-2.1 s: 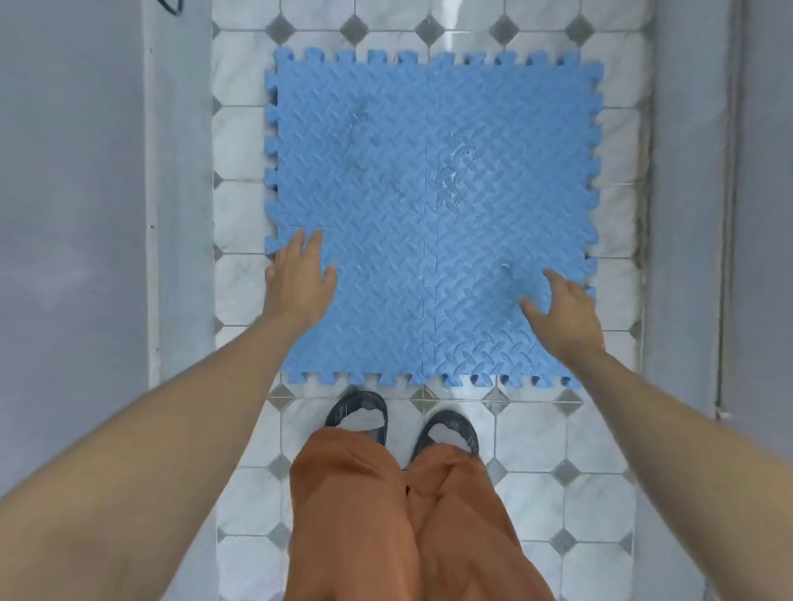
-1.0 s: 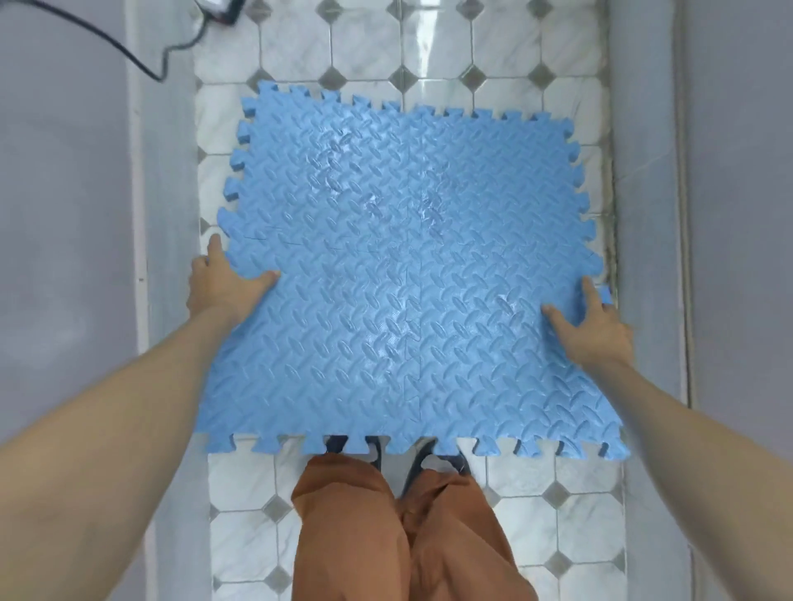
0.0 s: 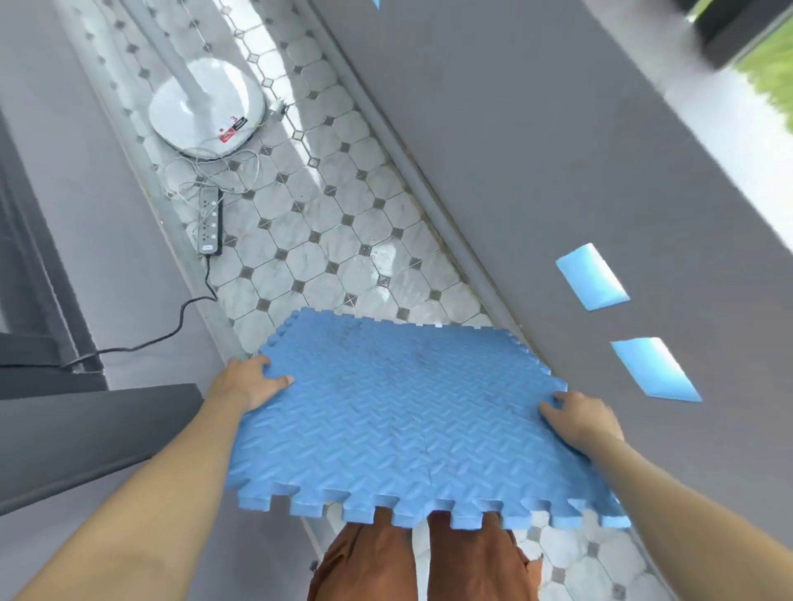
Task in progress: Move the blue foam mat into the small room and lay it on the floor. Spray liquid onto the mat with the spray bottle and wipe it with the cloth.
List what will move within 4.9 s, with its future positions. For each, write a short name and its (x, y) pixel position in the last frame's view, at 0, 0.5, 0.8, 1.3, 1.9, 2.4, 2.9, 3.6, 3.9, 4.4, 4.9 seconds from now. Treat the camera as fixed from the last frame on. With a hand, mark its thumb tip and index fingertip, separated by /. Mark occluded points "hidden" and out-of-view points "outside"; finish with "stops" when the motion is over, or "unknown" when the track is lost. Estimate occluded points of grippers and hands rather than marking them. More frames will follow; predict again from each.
blue foam puzzle mat: (415, 394) (535, 493) (612, 580) outside outside outside outside outside stops
left hand: (294, 377)/(269, 364) (424, 369)/(402, 333) (531, 418)/(507, 368) outside/(719, 569) outside outside outside outside outside unknown
right hand: (546, 403)/(555, 404) outside outside outside outside outside outside outside outside unknown

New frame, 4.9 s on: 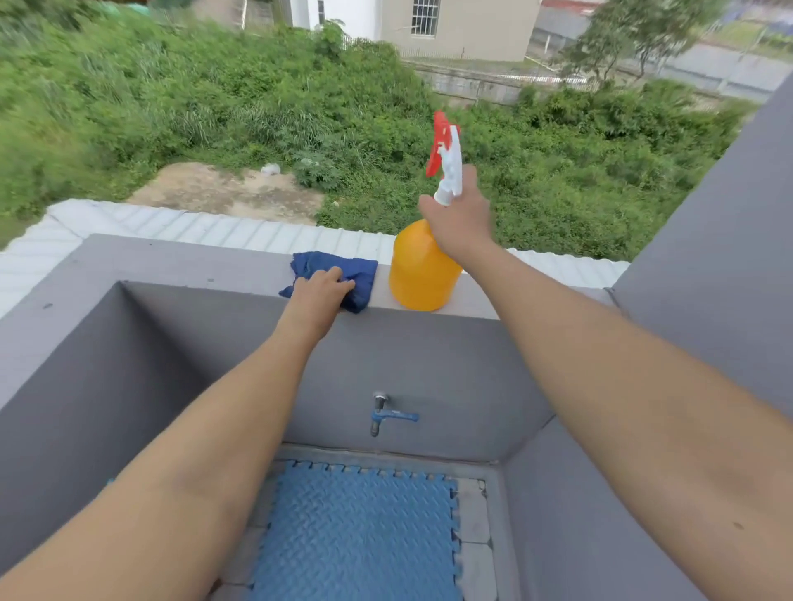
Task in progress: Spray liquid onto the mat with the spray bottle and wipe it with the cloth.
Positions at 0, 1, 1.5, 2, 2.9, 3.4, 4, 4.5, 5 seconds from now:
dark blue cloth: (337, 278) (226, 546) (249, 573) (256, 575) (251, 580) (258, 589) (265, 586) (261, 585) (251, 581)
orange spray bottle: (426, 258) outside outside outside outside outside outside outside outside
left hand: (324, 299)/(345, 282) (226, 535)/(207, 522) (239, 573)/(253, 564) (251, 571)/(256, 571) (242, 582)/(240, 581) (251, 590)/(252, 597) (259, 588)/(261, 597) (258, 585)/(258, 587) (251, 581)/(249, 576)
right hand: (426, 198)/(444, 184) (328, 551)/(345, 566) (337, 600)/outside outside outside outside outside outside outside

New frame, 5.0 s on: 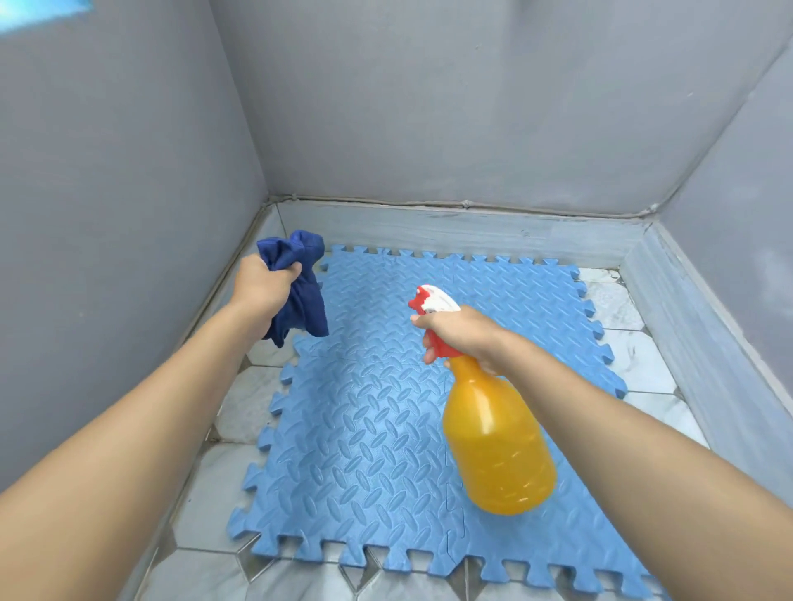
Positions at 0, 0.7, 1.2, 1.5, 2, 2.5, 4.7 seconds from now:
dark blue cloth: (297, 285) (292, 318) (339, 326) (352, 328) (374, 337) (389, 351) (463, 390)
orange spray bottle: (496, 434) outside outside outside outside outside outside
left hand: (298, 258)/(294, 259) (301, 289)/(297, 295) (351, 300)/(340, 299) (364, 301)/(353, 300) (386, 312)/(373, 314) (405, 325)/(391, 327) (518, 369)/(486, 366)
right hand: (410, 318)/(422, 338) (456, 523)/(498, 551) (637, 569)/(643, 588) outside/(680, 583) (601, 481)/(609, 496) (578, 438)/(584, 468) outside

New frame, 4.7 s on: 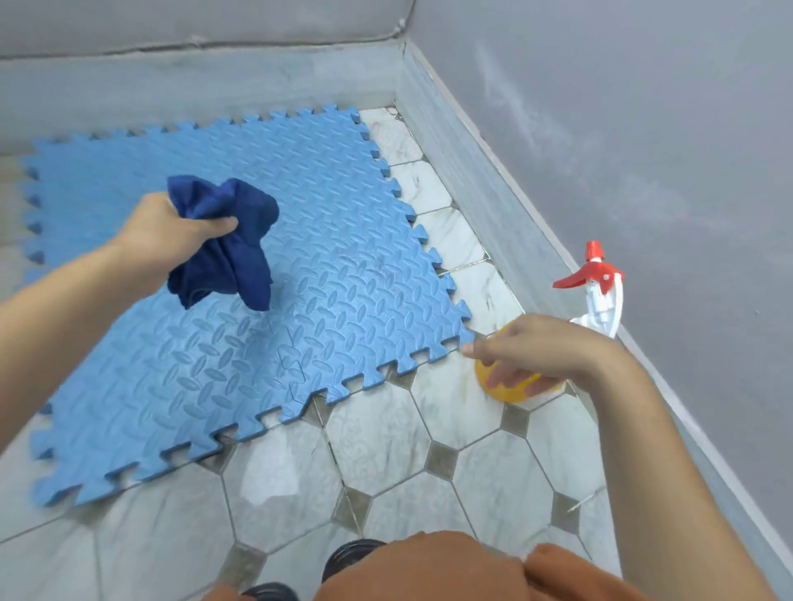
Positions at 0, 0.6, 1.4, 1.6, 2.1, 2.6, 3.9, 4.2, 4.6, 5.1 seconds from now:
dark blue cloth: (227, 245) (180, 227) (184, 293) (215, 236) (154, 236) (79, 182) (114, 153) (195, 146) (272, 150) (323, 177)
orange spray bottle: (527, 366) (519, 347) stops
left hand: (273, 204)/(244, 213) (144, 208)/(160, 182) (60, 320)/(46, 305) (58, 319)/(44, 300) (79, 307)/(64, 278) (97, 296)/(67, 266) (96, 292)/(78, 268) (94, 288)/(72, 264) (86, 286)/(62, 258) (92, 293)/(65, 270)
right hand: (463, 356)/(486, 373) (196, 210)/(212, 215) (172, 339)/(152, 301) (205, 268)/(186, 235) (149, 266)/(133, 237) (66, 206)/(56, 181) (90, 168)/(79, 144) (197, 170)/(181, 140) (255, 169)/(258, 147) (318, 200)/(315, 182)

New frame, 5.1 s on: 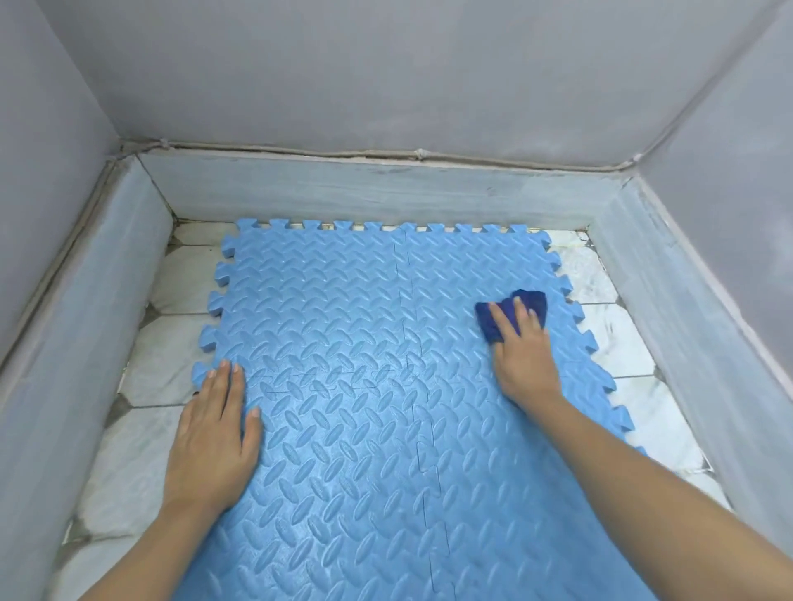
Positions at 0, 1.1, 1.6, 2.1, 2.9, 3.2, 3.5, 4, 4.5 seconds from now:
dark blue cloth: (511, 315) (291, 265) (344, 328) (538, 489) outside outside (566, 448) (550, 573) (606, 432)
left hand: (253, 410)/(234, 369) (251, 412)/(239, 371) (250, 408)/(240, 369) (248, 428)/(222, 389) (252, 495)/(217, 435) (277, 486)/(243, 436) (274, 483)/(243, 431) (269, 485)/(266, 435) (280, 487)/(272, 435)
right hand: (501, 342)/(495, 313) (272, 312)/(278, 276) (367, 355)/(382, 317) (486, 441)/(487, 392) (606, 560)/(594, 492) (411, 561)/(395, 492) (456, 384)/(446, 338) (449, 477)/(450, 424) (539, 415)/(545, 379)

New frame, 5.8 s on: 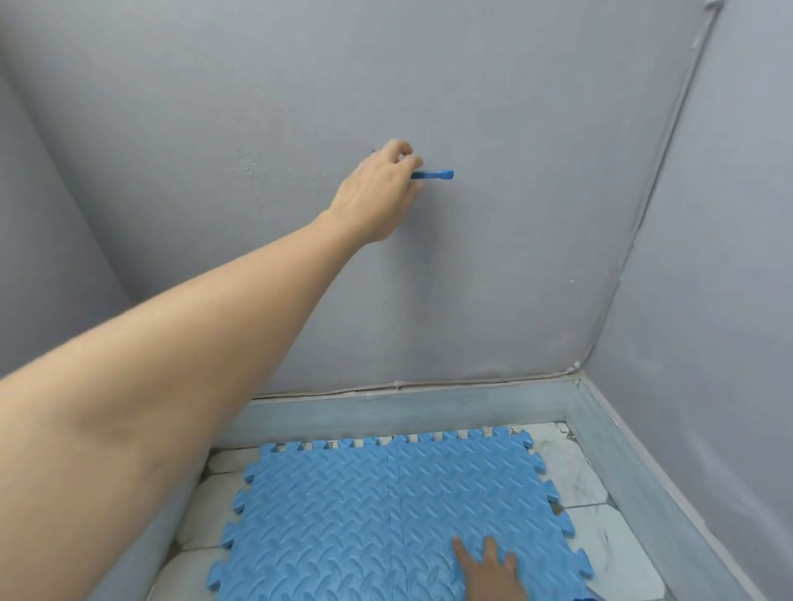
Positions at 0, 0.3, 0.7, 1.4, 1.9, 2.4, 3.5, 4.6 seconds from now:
dark blue cloth: hidden outside outside outside outside outside outside (256, 503)
left hand: (415, 177)/(413, 161) (430, 182)/(410, 175) (433, 178)/(419, 175) (445, 166)/(431, 193) (451, 167)/(428, 194) (454, 169)/(422, 199) (374, 389)/(356, 334) outside/(234, 599)
right hand: (444, 572)/(451, 520) (446, 581)/(455, 522) (449, 324)/(448, 320) (466, 296)/(469, 286) (466, 298)/(470, 286) (473, 305)/(473, 290) (506, 566)/(531, 526) (285, 499)/(296, 475)

